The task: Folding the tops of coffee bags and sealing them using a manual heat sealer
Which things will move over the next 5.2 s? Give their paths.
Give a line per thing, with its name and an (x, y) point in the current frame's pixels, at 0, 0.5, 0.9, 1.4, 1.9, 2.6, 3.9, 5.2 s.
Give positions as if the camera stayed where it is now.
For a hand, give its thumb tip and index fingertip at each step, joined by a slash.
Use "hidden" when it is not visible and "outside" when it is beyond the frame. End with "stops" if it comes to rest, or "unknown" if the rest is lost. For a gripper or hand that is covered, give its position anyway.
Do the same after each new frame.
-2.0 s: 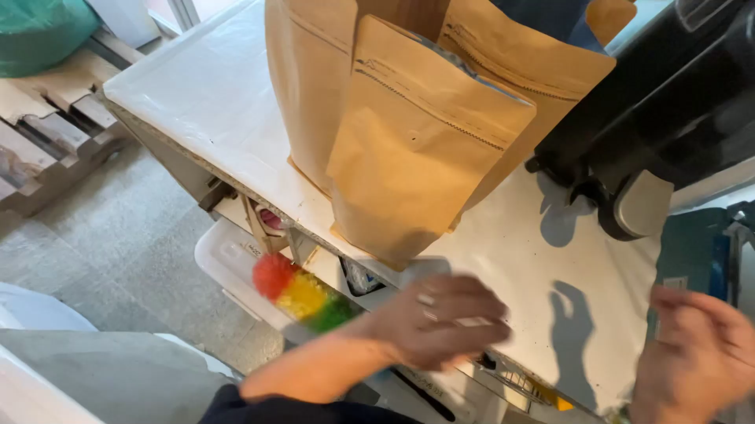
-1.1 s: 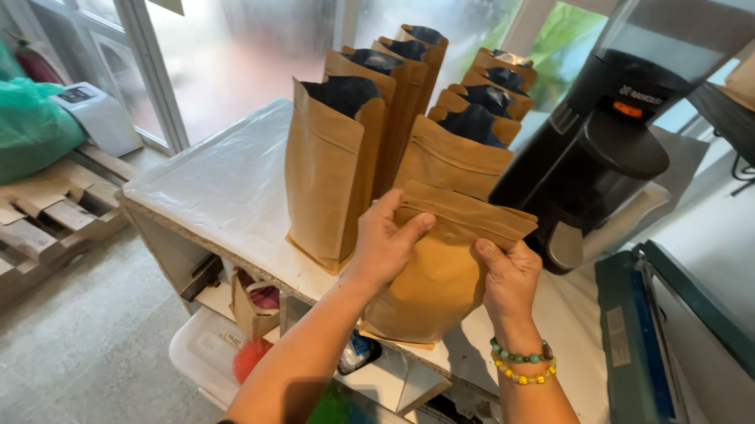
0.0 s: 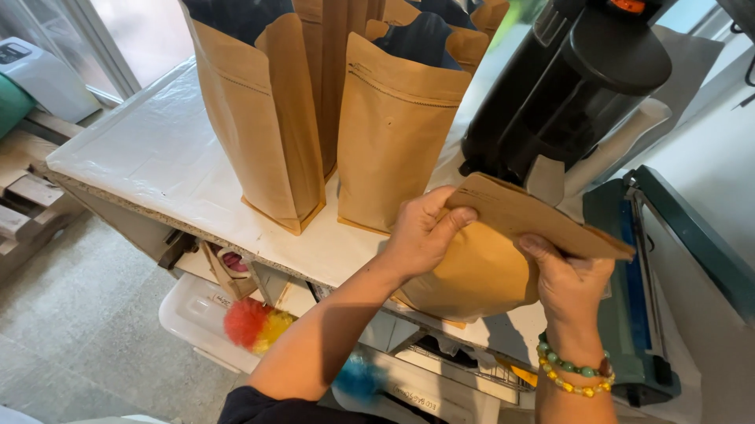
kraft paper coffee bag: (495, 250) (504, 235) (540, 244) (582, 313) (541, 283) (547, 273) (528, 270) (520, 266)
teal heat sealer lever arm: (702, 241) (702, 241) (702, 241) (702, 241) (702, 241) (702, 241) (688, 257) (677, 263)
left hand: (470, 211)/(474, 208) (452, 197)/(451, 214) (533, 181)/(529, 195) (655, 272)/(645, 288) (615, 268)/(597, 276) (609, 256)/(598, 263) (601, 259)/(597, 265) (599, 257)/(597, 259)
right hand: (522, 236)/(534, 233) (556, 216)/(592, 189) (552, 261)/(559, 246) (581, 369)/(598, 354) (590, 327)/(575, 331) (603, 307)/(586, 312) (720, 293)/(716, 317) (698, 298)/(711, 344)

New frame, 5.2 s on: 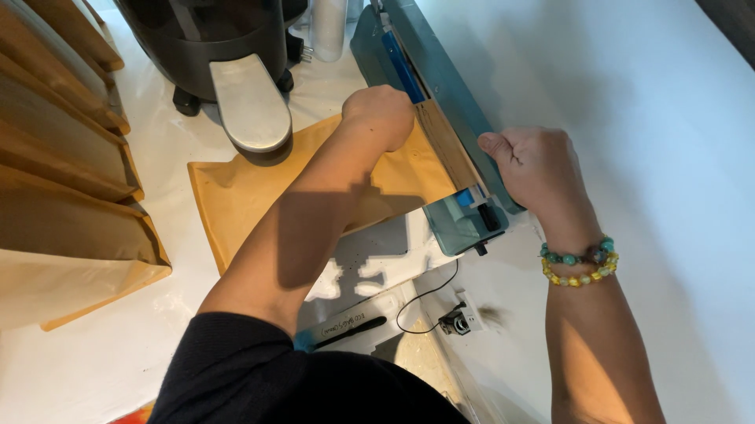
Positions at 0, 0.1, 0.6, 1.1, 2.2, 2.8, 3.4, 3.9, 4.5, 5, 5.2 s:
kraft paper coffee bag: (324, 188) (324, 188) (327, 187) (330, 183) (327, 188) (329, 187) (331, 186) (333, 185) (336, 188) (358, 222) (297, 228)
teal heat sealer lever arm: (451, 100) (450, 100) (447, 99) (446, 98) (441, 94) (440, 92) (440, 94) (444, 92) (483, 70) stops
left hand: (390, 123)/(390, 124) (391, 123)/(390, 123) (391, 125)/(391, 127) (394, 127)/(393, 128) (395, 128)/(395, 129) (393, 127)/(395, 127) (394, 128)/(396, 127) (393, 128)/(395, 125) (387, 118)/(389, 124) (334, 117)/(317, 135) (199, 163)/(193, 170)
right hand: (482, 129)/(509, 167) (477, 133)/(509, 167) (477, 132)/(502, 173) (474, 144)/(510, 177) (474, 137)/(495, 117) (471, 141)/(497, 120) (473, 142)/(499, 123) (474, 138)/(496, 124) (545, 208)/(559, 185) (478, 143)/(475, 129) (376, 99)/(389, 93)

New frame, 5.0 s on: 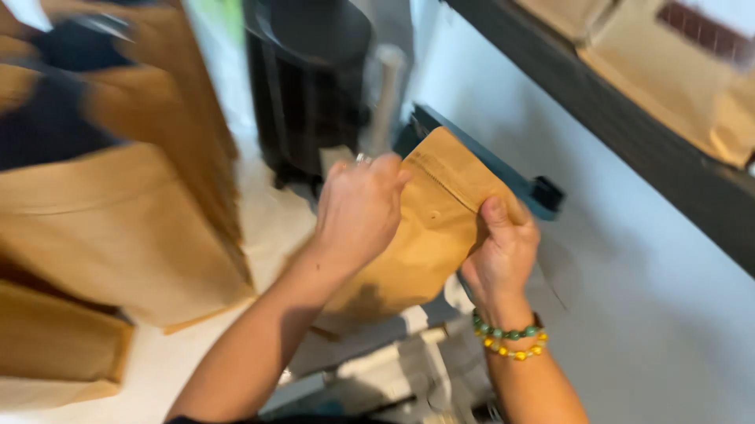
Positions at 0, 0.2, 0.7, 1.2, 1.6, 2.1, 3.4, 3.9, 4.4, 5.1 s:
kraft paper coffee bag: (415, 241) (380, 237) (371, 261) (343, 276) (340, 276) (339, 273) (404, 264) (401, 246) (390, 247) (386, 251)
teal heat sealer lever arm: (493, 163) (493, 163) (493, 163) (493, 163) (493, 163) (493, 163) (493, 163) (493, 163) (493, 163) (478, 169)
left hand: (406, 174)/(393, 186) (347, 186)/(335, 194) (366, 245)/(383, 236) (381, 175)/(367, 205) (368, 182)/(368, 201) (369, 184)/(371, 196) (446, 198)/(444, 208) (438, 193)/(434, 200) (431, 197)/(429, 203) (432, 199)/(431, 203)
right hand: (491, 191)/(488, 184) (429, 165)/(435, 163) (389, 222)/(478, 165) (391, 194)/(376, 180) (378, 189)/(363, 168) (389, 219)/(373, 180) (476, 277)/(458, 281) (458, 247)/(458, 263) (449, 268)/(439, 279) (499, 188)/(512, 217)

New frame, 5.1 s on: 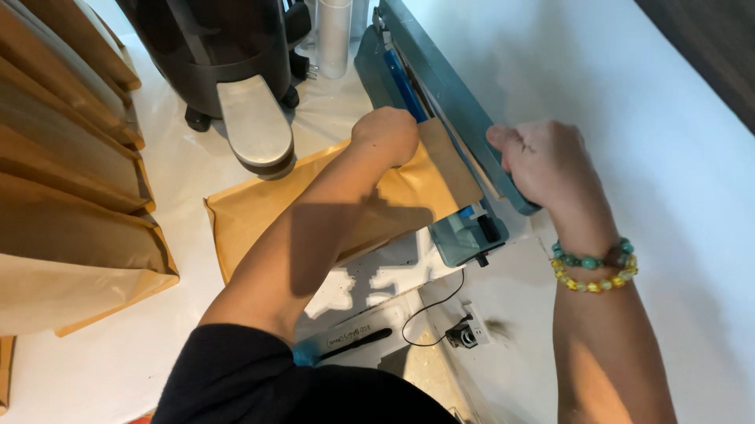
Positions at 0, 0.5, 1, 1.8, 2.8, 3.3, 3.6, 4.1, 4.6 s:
kraft paper coffee bag: (342, 206) (342, 201) (341, 202) (340, 200) (343, 203) (342, 204) (342, 203) (347, 199) (350, 219)
teal heat sealer lever arm: (458, 100) (448, 105) (446, 108) (446, 109) (442, 107) (444, 108) (442, 107) (445, 109) (482, 103)
right hand: (484, 130)/(498, 169) (477, 147)/(502, 185) (475, 154)/(508, 183) (473, 163)/(499, 193) (475, 152)/(503, 129) (474, 151)/(499, 129) (471, 153)/(500, 132) (484, 143)/(499, 135) (584, 228)/(608, 189)

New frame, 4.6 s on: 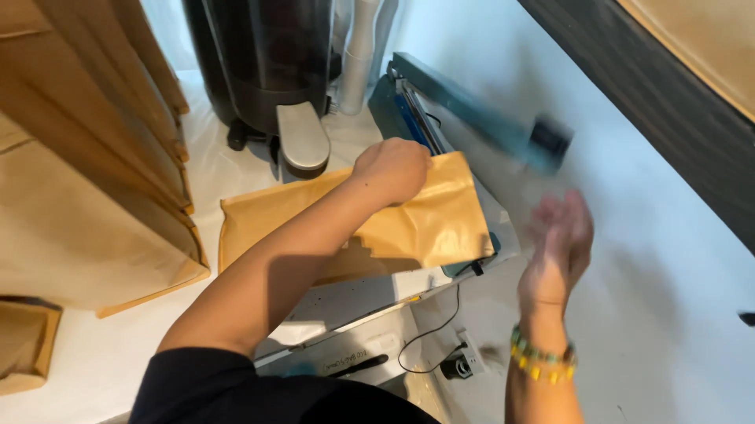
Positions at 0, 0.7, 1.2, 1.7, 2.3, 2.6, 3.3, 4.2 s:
kraft paper coffee bag: (366, 224) (356, 202) (307, 227) (307, 221) (350, 197) (345, 225) outside outside
left hand: (414, 165)/(414, 170) (286, 139)/(290, 150) (296, 142)/(299, 166) (277, 139)/(304, 149) (346, 318)/(345, 248) (306, 212)/(275, 150) outside outside
right hand: (560, 223)/(577, 197) (439, 115)/(435, 115) (383, 104)/(371, 109) (375, 95)/(367, 93) (361, 230)/(372, 200) (413, 190)/(410, 193) outside/(212, 336) (161, 332)/(181, 314)

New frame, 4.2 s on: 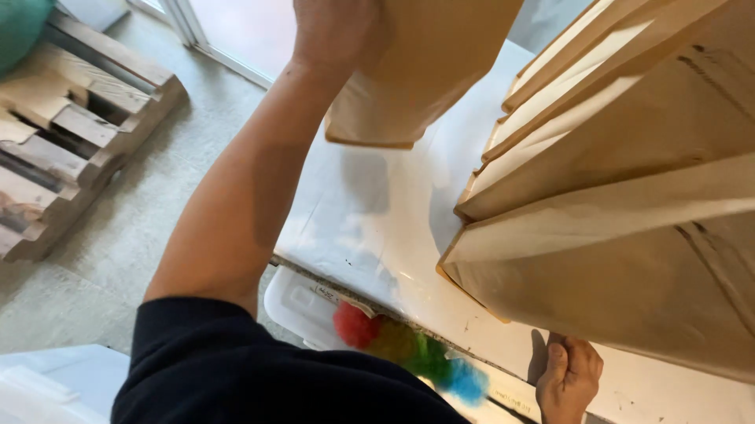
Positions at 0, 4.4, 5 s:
kraft paper coffee bag: (419, 47) outside outside
left hand: (375, 21)/(309, 2) (474, 61)/(465, 42) (477, 224)/(481, 203)
right hand: (560, 347)/(564, 338) (454, 358)/(459, 359) (752, 410)/outside

